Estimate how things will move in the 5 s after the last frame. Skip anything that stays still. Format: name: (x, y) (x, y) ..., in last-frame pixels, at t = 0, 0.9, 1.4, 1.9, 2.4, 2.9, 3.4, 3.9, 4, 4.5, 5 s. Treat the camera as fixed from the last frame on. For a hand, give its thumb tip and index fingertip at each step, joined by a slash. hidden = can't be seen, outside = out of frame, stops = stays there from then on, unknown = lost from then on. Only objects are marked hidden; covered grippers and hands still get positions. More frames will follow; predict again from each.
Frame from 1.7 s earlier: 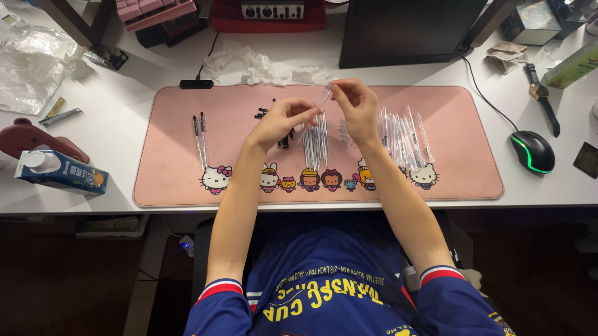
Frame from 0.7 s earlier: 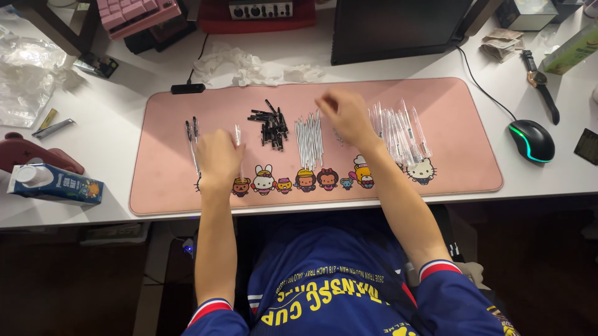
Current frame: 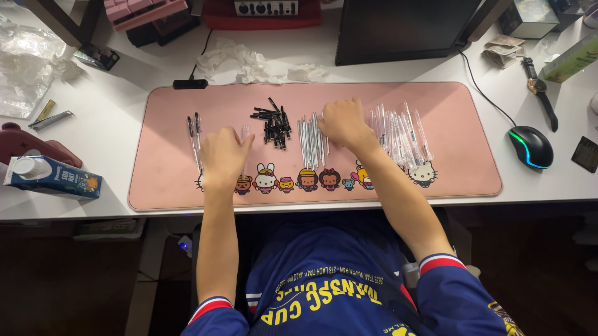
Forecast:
thin pen ink refill: hidden hidden hidden (308, 87) (263, 53) (269, 59) (286, 64) (304, 77) (308, 79) (317, 91) (318, 92)
small white tissue: (308, 72) (308, 72) (308, 72) (308, 72) (308, 72) (289, 76) (321, 64) (324, 83) (326, 84) (317, 89) (323, 87)
left hand: (252, 139)/(238, 149) (252, 134)/(237, 140) (255, 123)/(243, 130) (305, 107)/(310, 116) (271, 73)/(278, 84) (275, 80)/(281, 91) (285, 85)/(295, 92) (302, 95)/(308, 101) (305, 98)/(311, 104) (312, 107)/(315, 113) (311, 107)/(312, 110)
right hand: (326, 122)/(331, 124) (319, 118)/(326, 121) (323, 114)/(329, 119) (307, 75)/(308, 79) (302, 68)/(303, 54) (302, 72)/(300, 71) (331, 69)/(329, 60) (321, 90)/(321, 80) (317, 91)/(317, 82) (310, 97)/(309, 92) (321, 87)/(319, 84)

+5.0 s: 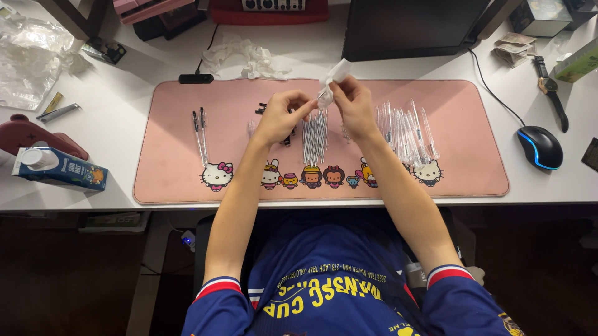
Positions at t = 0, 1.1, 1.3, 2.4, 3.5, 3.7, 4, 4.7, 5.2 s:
thin pen ink refill: (325, 88) (331, 89) (328, 89) (322, 81) (332, 90) (332, 88) (330, 89) (324, 83) (308, 113)
small white tissue: (332, 81) (338, 79) (333, 83) (361, 69) (338, 80) (344, 76) (356, 74) (324, 87) (312, 118)
right hand: (328, 83)/(326, 80) (333, 81)/(330, 78) (329, 83)/(327, 81) (360, 69)/(358, 68) (335, 78)/(333, 76) (342, 75)/(340, 72) (354, 70)/(352, 66) (316, 92)/(316, 88) (309, 124)/(303, 120)

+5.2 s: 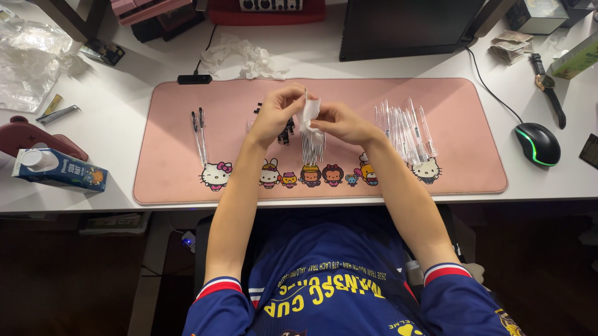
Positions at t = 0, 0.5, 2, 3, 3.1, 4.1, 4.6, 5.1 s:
clear pen barrel: (249, 131) (249, 131) (249, 131) (249, 131) (249, 131) (249, 131) (249, 131) (246, 145)
thin pen ink refill: (306, 112) (308, 111) (300, 104) (294, 71) (297, 72) (336, 72) (342, 79) (348, 82)
small white tissue: (310, 117) (311, 113) (312, 115) (302, 65) stops
left hand: (308, 96)/(313, 99) (305, 96)/(308, 96) (281, 78)/(285, 81) (269, 73)/(272, 72) (270, 73)/(274, 70) (258, 66)/(272, 71) (257, 113)/(240, 128) (253, 120)/(245, 126)
right hand: (307, 123)/(302, 119) (311, 119)/(303, 117) (311, 122)/(302, 121) (314, 67)/(309, 60) (314, 76)/(309, 64) (358, 63)/(354, 58) stops

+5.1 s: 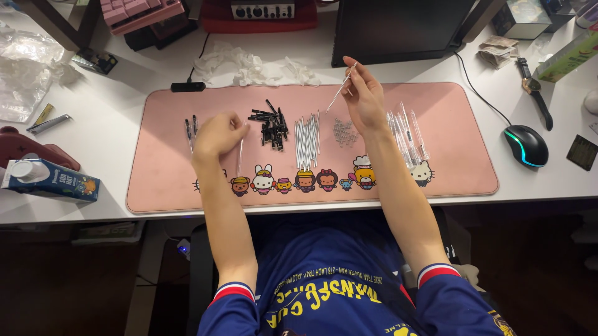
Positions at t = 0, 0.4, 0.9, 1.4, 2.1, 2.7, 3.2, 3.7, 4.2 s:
clear pen barrel: (240, 152) (254, 100) (294, 129) (291, 139) (293, 141) (293, 137) (292, 131) (288, 121) (274, 119)
thin pen ink refill: (341, 88) (347, 85) (348, 83) (334, 93) (330, 95) (322, 100) (304, 111) (290, 117) (274, 117)
left hand: (247, 127)/(240, 133) (257, 82)/(257, 88) (308, 111)/(307, 119) (308, 117)/(304, 126) (311, 120)/(309, 127) (308, 116)/(307, 124) (305, 111)/(308, 112) (300, 101)/(301, 102) (280, 95)/(275, 92)
right hand: (352, 72)/(345, 59) (358, 70)/(359, 58) (360, 69)/(363, 60) (352, 71)/(355, 63) (345, 74)/(349, 66) (339, 79)/(342, 70) (320, 91)/(322, 82) (310, 98)/(300, 88) (316, 91)/(312, 80)

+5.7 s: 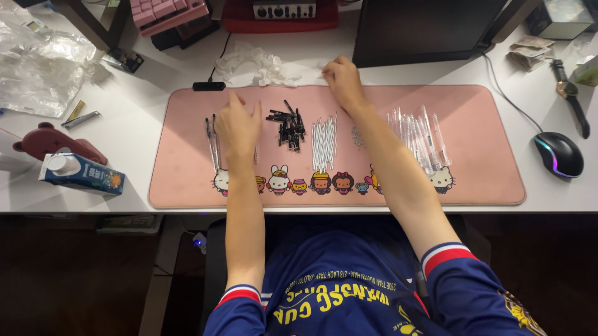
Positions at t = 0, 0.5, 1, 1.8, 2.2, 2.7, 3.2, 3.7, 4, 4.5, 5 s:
small white tissue: (316, 72) (331, 62) (337, 77) (342, 76) (350, 73) (336, 88) (334, 84) (334, 94) (335, 90) (335, 93) (330, 95)
black pen cap: hidden hidden hidden (269, 114) (306, 64) (337, 88) (330, 84) (335, 93) stops
left hand: (257, 101)/(242, 105) (266, 118)/(268, 114) (272, 127)/(270, 123) (271, 121)/(271, 115) (304, 77)/(302, 69) (329, 94)/(331, 89) (324, 91)/(326, 88) (336, 103)/(333, 96) (331, 101)/(333, 100) (333, 103)/(335, 100) (330, 101)/(335, 105)
right hand: (326, 72)/(322, 73) (333, 68)/(329, 65) (336, 84)/(333, 79) (342, 84)/(339, 78) (355, 77)/(355, 69) (338, 87)/(337, 78) (336, 89)/(335, 79) (336, 91)/(336, 89) (338, 88)/(337, 86) (340, 87)/(338, 89) (334, 91)/(332, 89)

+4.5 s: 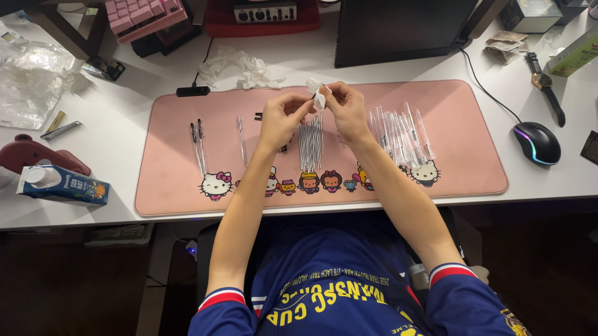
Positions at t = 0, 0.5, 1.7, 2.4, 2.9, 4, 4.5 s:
small white tissue: (317, 93) (312, 96) (308, 116) (313, 106) (312, 104) (313, 98) (316, 87)
black pen cap: (316, 93) (315, 92) hidden (303, 99) (304, 99) (309, 98) hidden
left hand: (315, 103)/(316, 100) (312, 101)/(318, 105) (306, 99)/(307, 100) (300, 91)/(299, 89) (300, 93)/(300, 92) (307, 100)/(306, 96) (309, 100)/(311, 100)
right hand: (321, 87)/(319, 89) (316, 92)/(313, 89) (305, 110)/(302, 112) (309, 101)/(308, 102) (311, 100)/(314, 103) (316, 95)/(317, 95) (324, 86)/(320, 85)

